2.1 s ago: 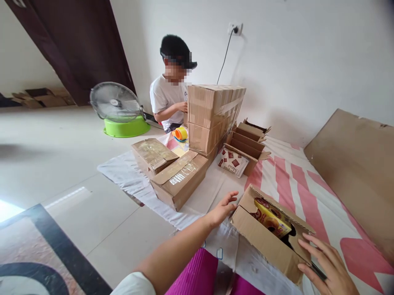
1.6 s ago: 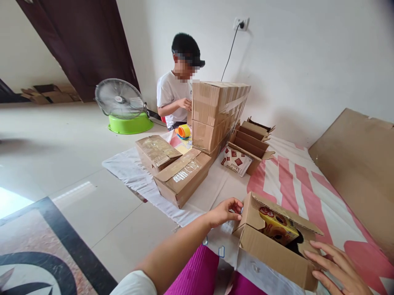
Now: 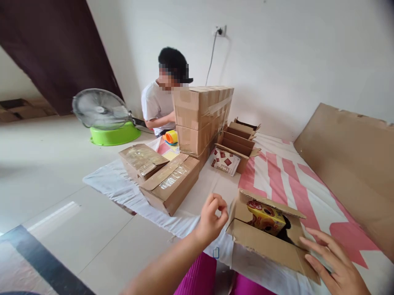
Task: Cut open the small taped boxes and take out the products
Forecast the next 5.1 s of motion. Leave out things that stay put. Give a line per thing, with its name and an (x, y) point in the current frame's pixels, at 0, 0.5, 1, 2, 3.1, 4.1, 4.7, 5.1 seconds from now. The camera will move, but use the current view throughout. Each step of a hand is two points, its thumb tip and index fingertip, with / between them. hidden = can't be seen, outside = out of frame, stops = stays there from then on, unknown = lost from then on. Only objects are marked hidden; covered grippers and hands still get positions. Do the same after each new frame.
small cardboard box: (271, 234) (279, 227) (283, 226) (270, 223) (270, 227) (237, 183) (241, 186) (241, 186)
yellow snack box: (267, 218) (267, 218) (267, 218) (267, 218) (266, 219) (306, 230) (338, 230) (316, 183)
small white sticker label: (240, 217) (304, 288) hidden hidden hidden hidden hidden hidden
left hand: (225, 210)/(226, 211) (266, 274)/(278, 287) (249, 231)/(256, 233) (246, 217)/(244, 204) (247, 236)/(249, 242) (210, 184)/(216, 177) (281, 241)/(298, 217) (297, 241)/(317, 233)
right hand: (309, 257)/(300, 241) (310, 283)/outside unknown

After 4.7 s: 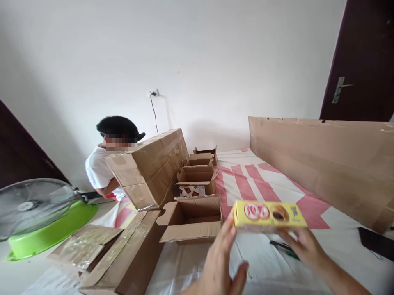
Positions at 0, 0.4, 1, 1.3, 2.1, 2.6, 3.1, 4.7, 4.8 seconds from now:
small cardboard box: (194, 220) (194, 220) (193, 205) (194, 200) (193, 182) stops
yellow snack box: (269, 216) (258, 181) (242, 216) (236, 223) (237, 228) (196, 202) stops
small taped cardboard box: (128, 254) (128, 254) (128, 254) (128, 254) (128, 254) (128, 254) (131, 260) (219, 256) (219, 256)
small cardboard box with yellowish tape: (86, 247) (86, 247) (86, 247) (86, 247) (86, 247) (86, 247) (86, 247) (132, 252) (124, 258)
left hand: (238, 256)/(232, 226) (258, 245)/(266, 227) (202, 226)/(201, 219) (203, 222)/(201, 214) (238, 228)/(234, 207) (195, 206)/(195, 192) (169, 227)/(158, 207) (109, 287)/(121, 270) (130, 280)/(140, 264)
right hand: (275, 228)/(270, 219) (262, 186)/(261, 184) (250, 222)/(251, 217) (246, 232)/(249, 223) (243, 236)/(244, 225) (245, 236)/(245, 227) (246, 238)/(246, 232) unknown

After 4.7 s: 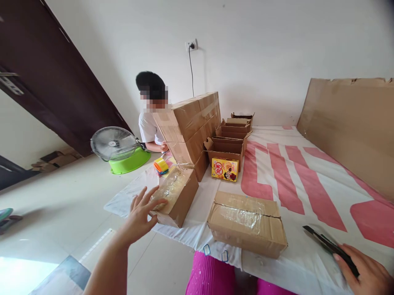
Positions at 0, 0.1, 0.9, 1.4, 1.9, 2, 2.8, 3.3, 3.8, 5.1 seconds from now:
small taped cardboard box: (246, 224) (246, 224) (264, 225) (262, 225) (267, 225) (268, 225) (271, 241) (269, 236) (269, 232) (240, 216)
green utility knife: hidden (331, 247) (274, 217) (264, 210) (316, 222) (325, 225) (347, 247) (364, 263) stops
left hand: (161, 211)/(167, 203) (174, 213)/(181, 204) (243, 237)/(243, 219) (241, 237)/(243, 220) (240, 234)/(243, 220) (241, 234)/(243, 220) (235, 256)/(244, 255) (226, 245)/(229, 236) (238, 236)/(234, 214) (214, 218)/(213, 218)

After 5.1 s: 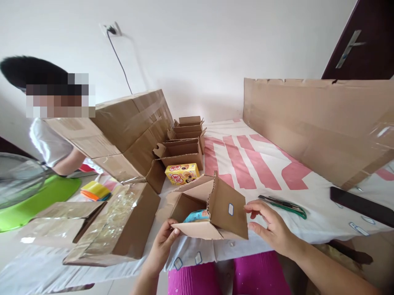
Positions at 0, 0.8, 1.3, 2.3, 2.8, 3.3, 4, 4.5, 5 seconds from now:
small taped cardboard box: (206, 213) (206, 214) (208, 213) (237, 227) (230, 224) (180, 184) (179, 177) stops
blue snack bag: (197, 216) (197, 216) (197, 216) (230, 228) (225, 219) (252, 198) (238, 232) (247, 234) (241, 142)
small white sticker label: (231, 210) (249, 215) (345, 222) hidden hidden hidden hidden hidden hidden
left hand: (177, 228)/(178, 228) (187, 231)/(185, 229) (189, 233)/(186, 228) (213, 247)/(212, 238) (201, 240)/(201, 234) (163, 198)/(162, 194) (224, 247)/(225, 222) (227, 250)/(230, 236) (228, 147)/(228, 137)
right hand: (250, 223)/(245, 209) (249, 215)/(252, 215) (342, 216)/(349, 218) (257, 222)/(255, 229) (251, 205)/(250, 208) (273, 199)/(273, 197) (252, 213)/(249, 212) (263, 248)/(253, 223) (255, 138)/(255, 139)

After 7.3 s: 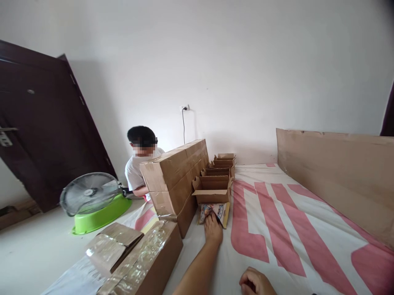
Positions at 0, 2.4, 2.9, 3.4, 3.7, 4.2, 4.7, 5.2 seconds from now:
small cardboard box with yellowish tape: (148, 258) hidden hidden outside outside outside outside outside
green utility knife: outside outside outside outside outside (309, 265) (245, 283) outside
small cardboard box with clear tape: (114, 247) (138, 285) (148, 275) stops
left hand: (217, 224)/(213, 213) (143, 256)/(146, 234) (175, 272)/(176, 249) outside/(228, 274) outside/(228, 275) outside outside outside

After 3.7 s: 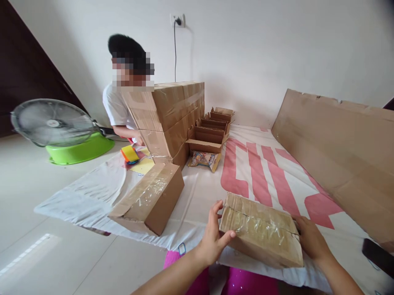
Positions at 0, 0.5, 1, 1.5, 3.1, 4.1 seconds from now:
small cardboard box with yellowish tape: (260, 230) (260, 230) (256, 232) (258, 228) (258, 229) (263, 241)
green utility knife: (306, 228) (287, 201) (239, 212) (272, 224) (324, 225) hidden
left hand: (232, 232)/(223, 203) (232, 238)/(231, 219) (232, 240)/(230, 220) (233, 238)/(231, 220) (230, 237)/(234, 225) (214, 232)/(219, 222)
right hand: (288, 228)/(286, 220) (290, 208)/(288, 196) (258, 212)/(241, 204) (285, 225)/(267, 217) (336, 235)/(314, 219) (305, 250)/(297, 242)

